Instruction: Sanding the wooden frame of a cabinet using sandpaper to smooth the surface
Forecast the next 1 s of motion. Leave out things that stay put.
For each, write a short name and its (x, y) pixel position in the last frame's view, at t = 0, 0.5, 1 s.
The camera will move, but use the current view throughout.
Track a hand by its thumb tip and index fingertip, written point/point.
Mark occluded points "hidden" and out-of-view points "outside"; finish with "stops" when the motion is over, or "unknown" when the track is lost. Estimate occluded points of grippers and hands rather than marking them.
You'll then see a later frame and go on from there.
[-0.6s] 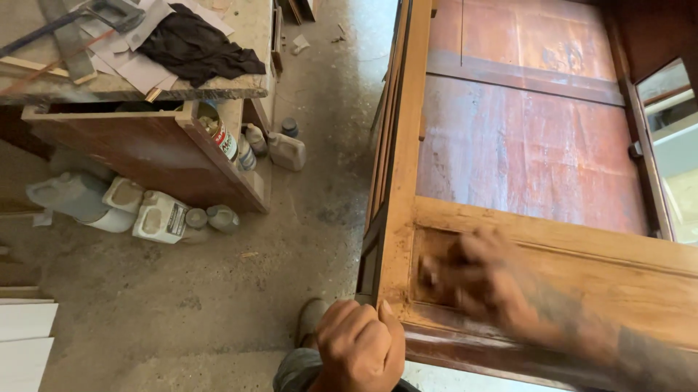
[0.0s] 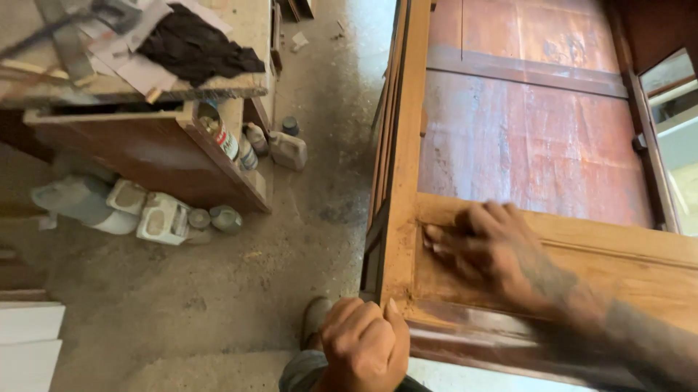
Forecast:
small piece of sandpaper: (440, 245) (440, 298) (428, 242)
right hand: (446, 261)/(426, 238) (447, 299)/(420, 273) (434, 251)/(415, 229)

